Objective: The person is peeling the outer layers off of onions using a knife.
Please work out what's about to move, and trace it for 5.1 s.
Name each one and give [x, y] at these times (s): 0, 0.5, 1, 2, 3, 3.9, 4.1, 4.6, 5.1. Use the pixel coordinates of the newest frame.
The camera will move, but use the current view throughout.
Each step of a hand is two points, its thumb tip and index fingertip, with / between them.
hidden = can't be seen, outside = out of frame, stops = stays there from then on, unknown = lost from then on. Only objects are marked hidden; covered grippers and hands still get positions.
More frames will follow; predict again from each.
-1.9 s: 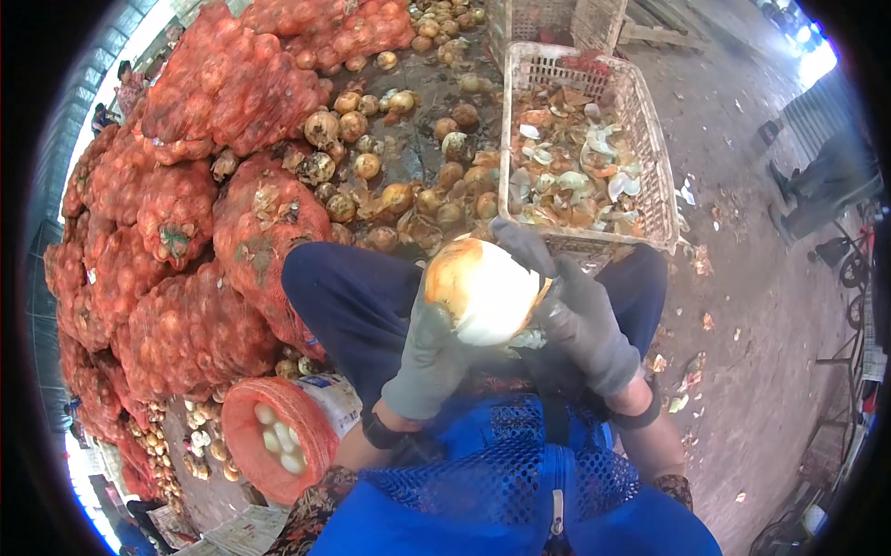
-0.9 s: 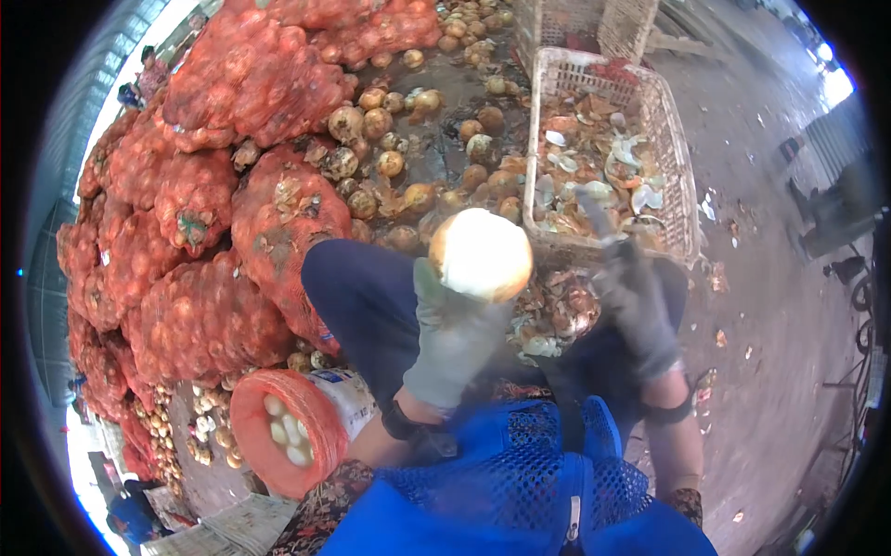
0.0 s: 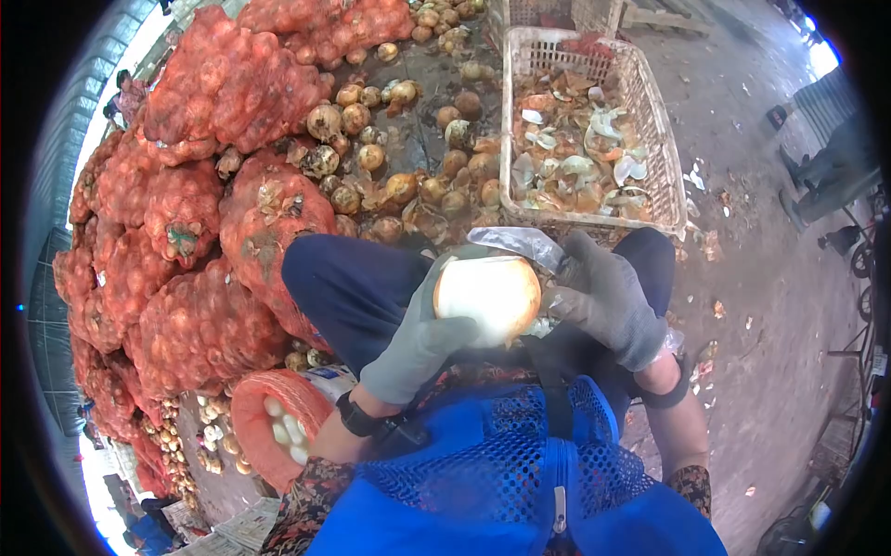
large partly peeled white onion: [487, 297] [494, 307] [468, 279] [506, 325] [499, 285] [523, 263] [519, 273] [523, 304] [494, 285]
steel peeling knife: [522, 245] [514, 278] [611, 188] [539, 320] [515, 267] [591, 232] [568, 267] [555, 282] [501, 295]
left hand: [481, 322]/[492, 253] [476, 312]/[513, 263] [413, 273]/[466, 245] [494, 329]/[520, 287] [469, 278]/[532, 255] [431, 253]/[503, 219] [516, 289]/[505, 228] [505, 301]/[530, 258] [467, 278]/[505, 265]
right hand: [536, 302]/[558, 259] [527, 320]/[548, 297] [626, 228]/[651, 208] [546, 353]/[549, 325] [524, 333]/[572, 269] [592, 276]/[571, 266] [574, 303]/[564, 282] [565, 323]/[577, 288] [528, 319]/[551, 285]

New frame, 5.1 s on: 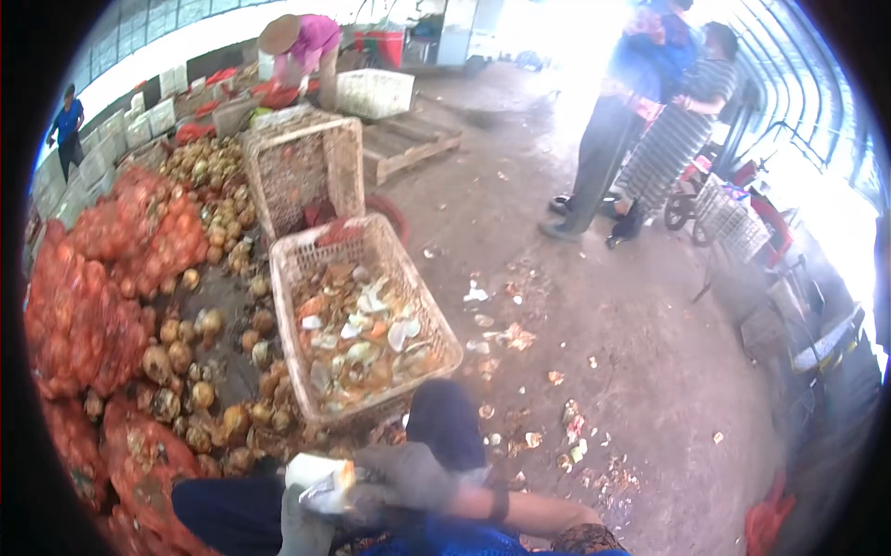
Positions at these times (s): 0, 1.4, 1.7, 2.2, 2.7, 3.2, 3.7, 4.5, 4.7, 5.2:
large partly peeled white onion: [319, 482] [293, 452] [313, 463] [321, 478] [326, 481] [278, 465] [298, 469] [331, 475] [314, 468] [316, 479]
steel peeling knife: [326, 488] [371, 394] [335, 416] [335, 438] [330, 467] [386, 363] [333, 424] [355, 492] outside [324, 452]
left hand: [294, 485]/[322, 464] [244, 461]/[281, 419] [255, 466]/[299, 426] [276, 488]/[318, 446] [294, 482]/[323, 453] [228, 476]/[271, 443] [240, 468]/[294, 433] [287, 472]/[338, 454] [277, 469]/[323, 452] [262, 479]/[303, 447]
right hand: [352, 497]/[361, 465] [375, 433]/[391, 402] [354, 448]/[369, 406] [358, 477]/[355, 432] [351, 489]/[370, 462] [400, 399]/[421, 374] [347, 472]/[349, 436] [367, 490]/[383, 461] [393, 545]/[390, 501] [350, 487]/[358, 435]

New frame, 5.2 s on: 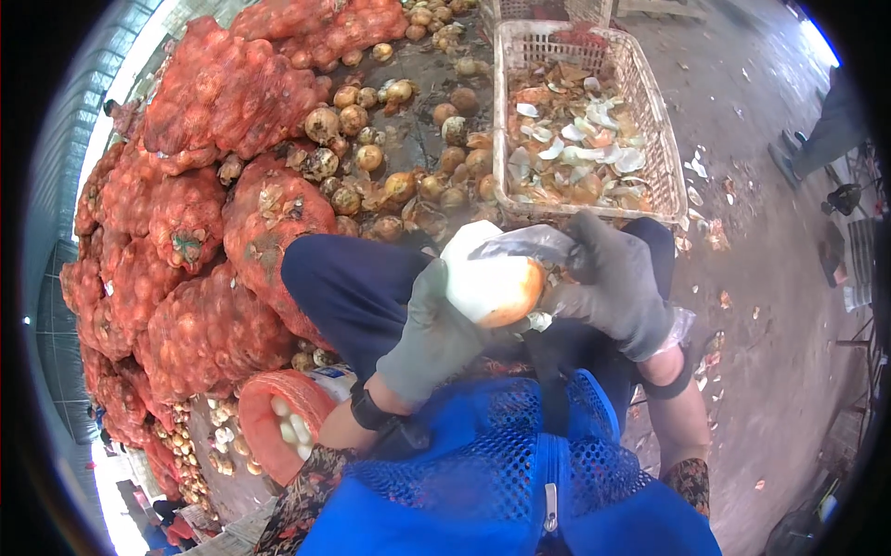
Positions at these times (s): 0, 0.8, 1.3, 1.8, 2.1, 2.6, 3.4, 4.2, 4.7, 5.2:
large partly peeled white onion: [491, 275] [452, 263] [517, 272] [502, 302] [505, 308] [504, 315] [468, 292] [493, 317] [496, 330] [495, 343]
steel peeling knife: [521, 246] [638, 157] [578, 274] [550, 259] [530, 275] [525, 278] [570, 223] [519, 387] [533, 365] [517, 363]
left hand: [422, 254]/[490, 231] [390, 255]/[493, 244] [497, 298]/[502, 222] [488, 314]/[504, 269] [487, 318]/[524, 267] [488, 332]/[519, 267] [392, 288]/[480, 268] [426, 304]/[508, 292] [500, 395]/[506, 285] [498, 385]/[521, 307]
right hand: [534, 302]/[570, 242] [627, 206]/[663, 196] [554, 303]/[559, 275] [560, 303]/[581, 263] [543, 326]/[569, 273] [542, 327]/[562, 283] [571, 276]/[612, 228] [530, 378]/[559, 338] [542, 368]/[576, 329] [537, 365]/[561, 326]

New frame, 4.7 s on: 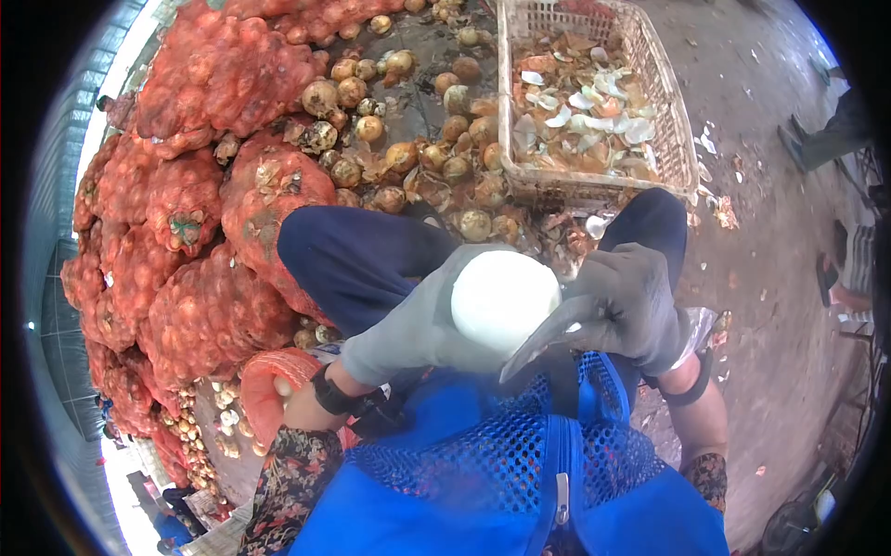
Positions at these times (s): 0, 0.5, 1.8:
large partly peeled white onion: [504, 302] [502, 315] [509, 277]
steel peeling knife: [543, 339] [526, 337] [551, 217]
left hand: [508, 372]/[514, 253] [507, 361]/[529, 277] [527, 324]/[484, 224]
right hand: [553, 343]/[588, 301] [548, 339]/[573, 298] [542, 271]/[530, 230]

